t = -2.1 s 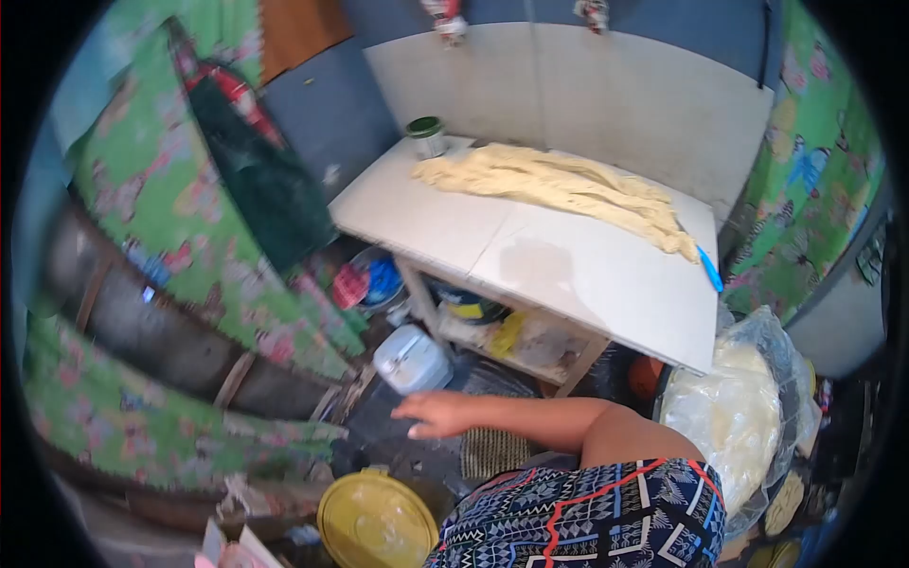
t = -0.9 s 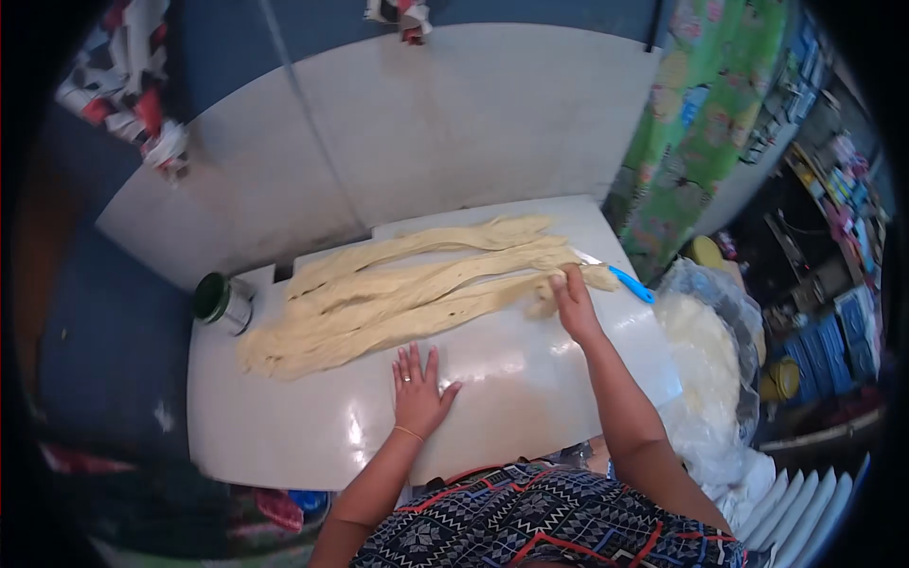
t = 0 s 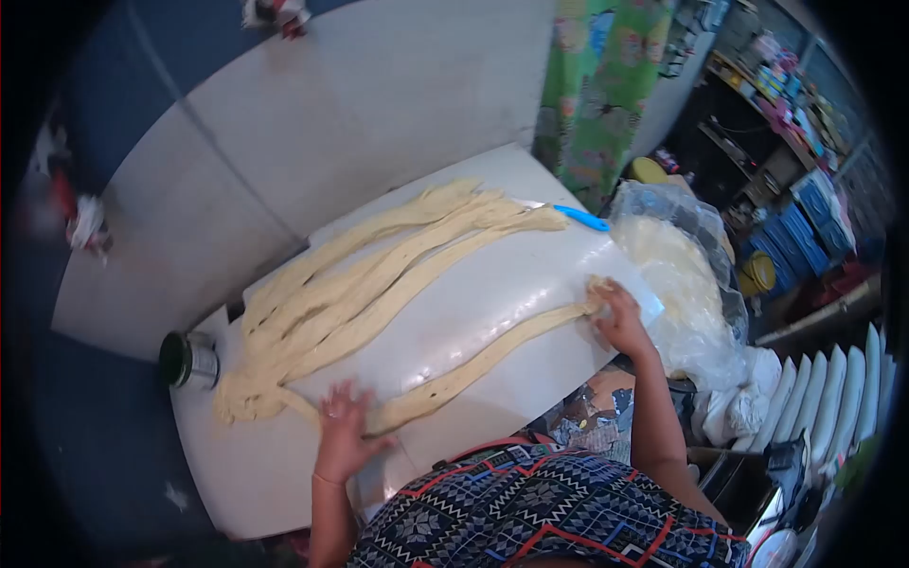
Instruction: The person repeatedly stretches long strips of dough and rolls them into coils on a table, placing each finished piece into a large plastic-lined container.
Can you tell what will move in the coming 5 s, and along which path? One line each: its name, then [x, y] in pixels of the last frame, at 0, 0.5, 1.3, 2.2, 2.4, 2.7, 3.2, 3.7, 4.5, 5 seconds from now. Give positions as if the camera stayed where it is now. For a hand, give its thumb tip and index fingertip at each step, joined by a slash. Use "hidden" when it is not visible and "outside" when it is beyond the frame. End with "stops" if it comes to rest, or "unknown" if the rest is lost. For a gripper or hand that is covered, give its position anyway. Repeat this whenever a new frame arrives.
long strip of pale yellow dough: [426, 396] [375, 425] [435, 401] [440, 403] [428, 395] [460, 390] [511, 376] [464, 393] [541, 362] [550, 351]
left hand: [391, 447]/[369, 396] [335, 440]/[306, 391] [283, 487]/[261, 475] [243, 496]/[227, 474] [275, 481]/[248, 461] [425, 411]/[405, 384] [521, 376]/[494, 335] [590, 327]/[577, 300] [590, 345]/[556, 316] [621, 329]/[595, 297]
right hand: [592, 329]/[591, 295] [441, 417]/[418, 384] [442, 411]/[422, 388] [451, 406]/[431, 381] [545, 315]/[556, 283] [593, 302]/[603, 277] [620, 287]/[616, 259] [612, 303]/[601, 278] [613, 320]/[597, 289] [621, 314]/[605, 279]

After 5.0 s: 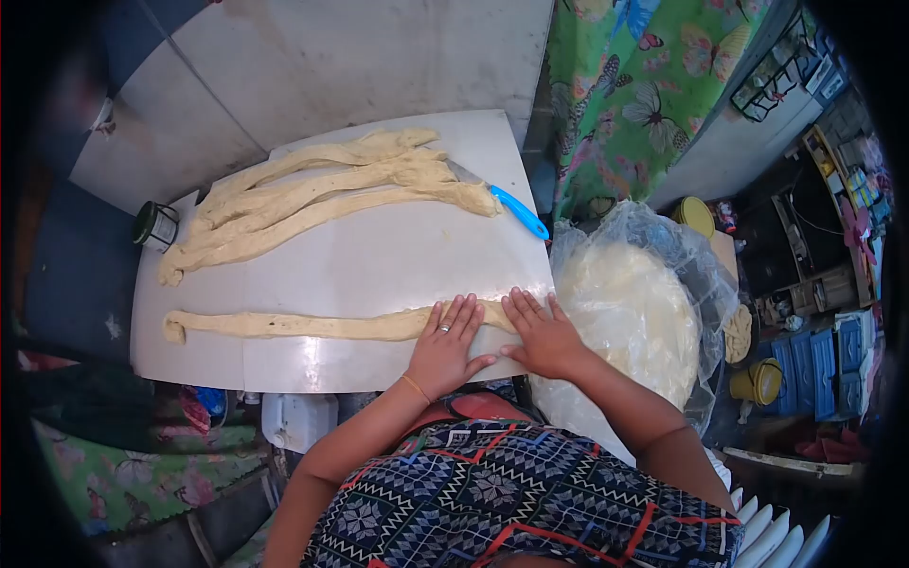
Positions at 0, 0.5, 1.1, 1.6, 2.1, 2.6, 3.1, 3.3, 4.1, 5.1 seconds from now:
long strip of pale yellow dough: [315, 327] [312, 326] [298, 325] [285, 326] [281, 326] [279, 325] [276, 324] [271, 324] [255, 329] [246, 332]
left hand: [493, 360]/[478, 306] [515, 370]/[512, 322] [478, 364]/[468, 327] [443, 365]/[428, 334] [416, 365]/[400, 337] [358, 358]/[339, 339] [317, 361]/[304, 334] [295, 358]/[283, 329] [275, 374]/[273, 341] [184, 340]/[169, 327]
right hand: [507, 343]/[508, 293] [454, 284]/[433, 254] [410, 270]/[399, 230] [373, 284]/[359, 249] [335, 298]/[316, 269] [310, 286]/[299, 252] [283, 286]/[271, 255] [279, 292]/[268, 263] [238, 284]/[230, 251] [198, 294]/[189, 265]

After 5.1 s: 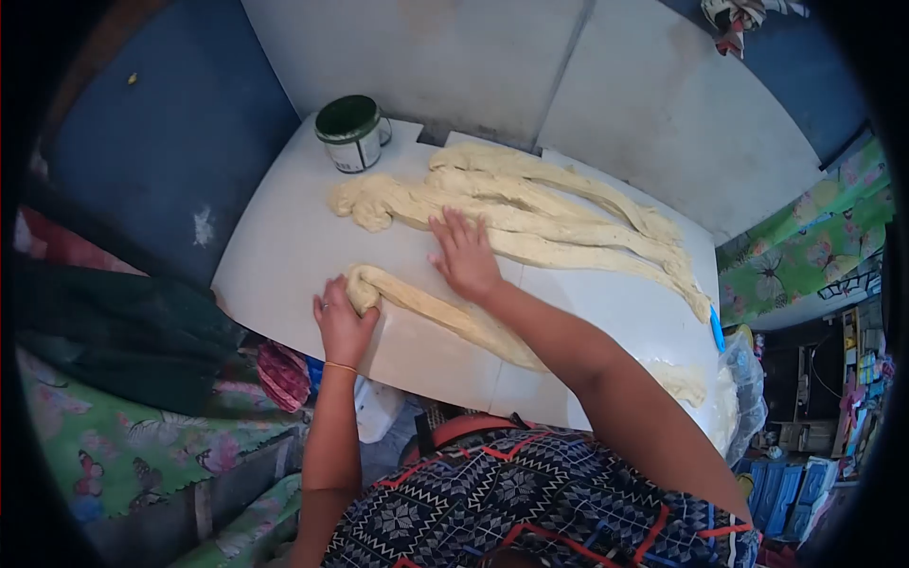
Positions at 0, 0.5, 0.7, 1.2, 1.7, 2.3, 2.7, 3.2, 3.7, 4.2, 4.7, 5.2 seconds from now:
long strip of pale yellow dough: [511, 348] [506, 330] [503, 334] [490, 333] [458, 329] [449, 329] [446, 326] [439, 322] [388, 304] [370, 308] [433, 295] [497, 333]
left hand: [367, 310]/[342, 281] [283, 290]/[283, 270] [408, 312]/[376, 277] [436, 342]/[427, 321] [398, 327]/[383, 306] [368, 321]/[353, 311] [342, 303]/[321, 289] [276, 298]/[266, 282] [273, 288]/[259, 277] [278, 291]/[276, 289] [285, 273]/[277, 264] [429, 265]/[439, 227]
right hand: [430, 266]/[433, 224] [402, 341]/[385, 293] [384, 311]/[363, 290] [392, 267]/[384, 233] [351, 264]/[345, 226] [316, 249]/[305, 219] [289, 252]/[279, 220] [264, 285]/[251, 255] [243, 249]/[238, 237] [238, 248]/[233, 225] [331, 314]/[319, 280] [404, 371]/[390, 350]

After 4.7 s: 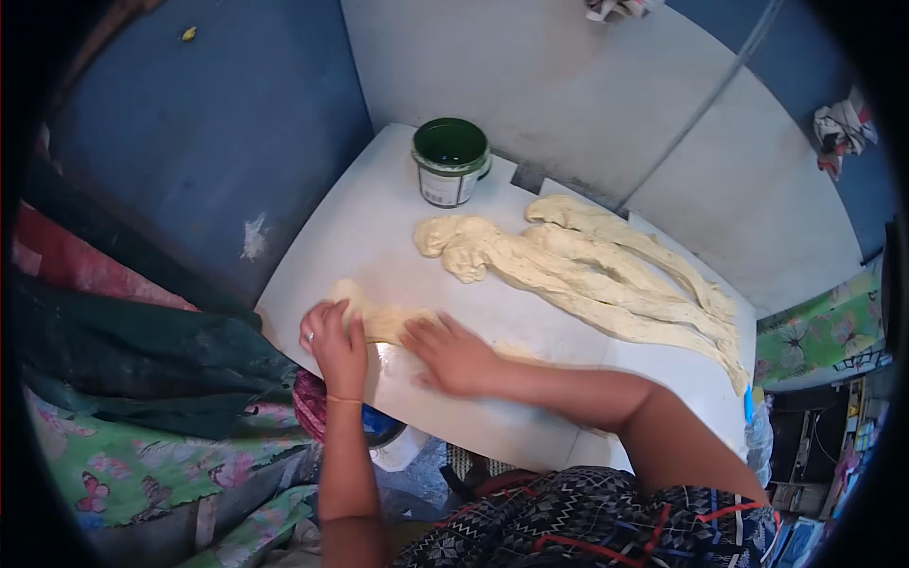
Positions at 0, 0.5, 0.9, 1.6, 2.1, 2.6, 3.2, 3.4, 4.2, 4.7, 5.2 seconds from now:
long strip of pale yellow dough: [533, 366] [580, 405] [594, 409] [629, 420] [659, 433] [688, 444] [694, 446] [697, 446] [676, 441] [664, 437] [661, 435]
left hand: [362, 317]/[351, 303] [520, 327]/[538, 289] [529, 333]/[550, 295] [614, 388]/[641, 363] [638, 350]/[642, 319] [716, 473]/[723, 463] [715, 470]/[723, 464] [714, 466]/[720, 460] [711, 464]/[716, 454] [706, 452]/[706, 444] [702, 443]/[699, 435]
right hand: [414, 371]/[402, 330] [485, 436]/[473, 413] [534, 444]/[524, 425] [634, 452]/[636, 434] [694, 457]/[698, 441] [733, 438]/[746, 420] [723, 455]/[724, 446] [724, 464]/[724, 455] [724, 440]/[722, 429] [711, 438]/[710, 429] [718, 412]/[719, 407]

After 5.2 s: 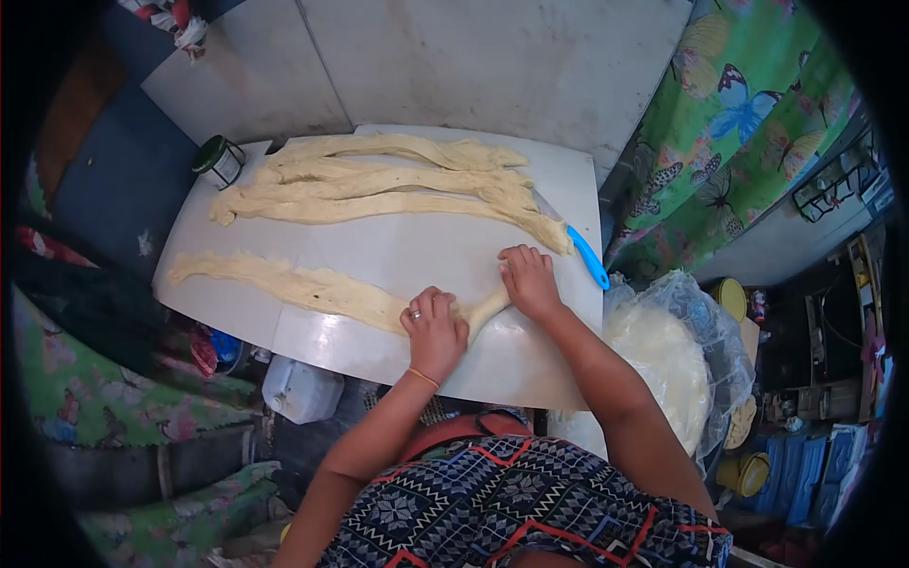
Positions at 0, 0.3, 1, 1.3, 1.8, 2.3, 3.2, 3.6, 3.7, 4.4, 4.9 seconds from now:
long strip of pale yellow dough: [358, 301] [359, 302] [343, 297] [339, 295] [337, 294] [321, 289] [304, 281] [295, 278] [292, 278] [279, 272] [277, 270]
left hand: [469, 318]/[453, 306] [462, 337]/[453, 324] [429, 332]/[422, 323] [410, 316]/[399, 307] [394, 322]/[390, 312] [372, 323]/[368, 313] [338, 314]/[339, 301] [324, 305]/[324, 296] [318, 304]/[314, 294] [296, 293]/[294, 281] [286, 295]/[284, 286]
right hand: [498, 275]/[505, 269] [487, 297]/[489, 288] [459, 311]/[456, 298] [434, 277]/[440, 271] [408, 297]/[416, 282] [383, 306]/[384, 299] [367, 296]/[367, 283] [349, 288]/[349, 277] [353, 275]/[355, 263] [311, 275]/[311, 264] [301, 289]/[303, 275]

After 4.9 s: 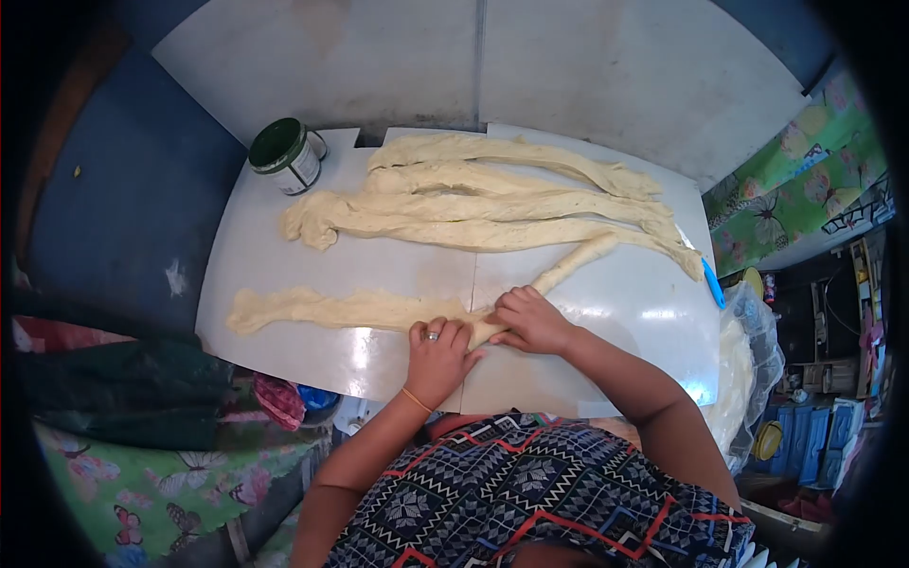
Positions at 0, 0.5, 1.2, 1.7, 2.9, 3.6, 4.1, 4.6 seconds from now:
long strip of pale yellow dough: [447, 315] [441, 312] [432, 322] [426, 312] [436, 268] [405, 299] [400, 287] [410, 281]
left hand: [470, 347]/[463, 335] [467, 340]/[453, 315] [435, 346]/[417, 325] [414, 333]/[407, 318] [366, 319]/[371, 301] [369, 342]/[359, 327] [363, 328]/[352, 315] [349, 329]/[341, 310]
right hand: [495, 338]/[492, 320] [472, 332]/[465, 311] [459, 335]/[446, 310] [454, 320]/[442, 294] [462, 242]/[467, 201] [406, 312]/[398, 290] [389, 318]/[367, 287] [382, 307]/[363, 285]

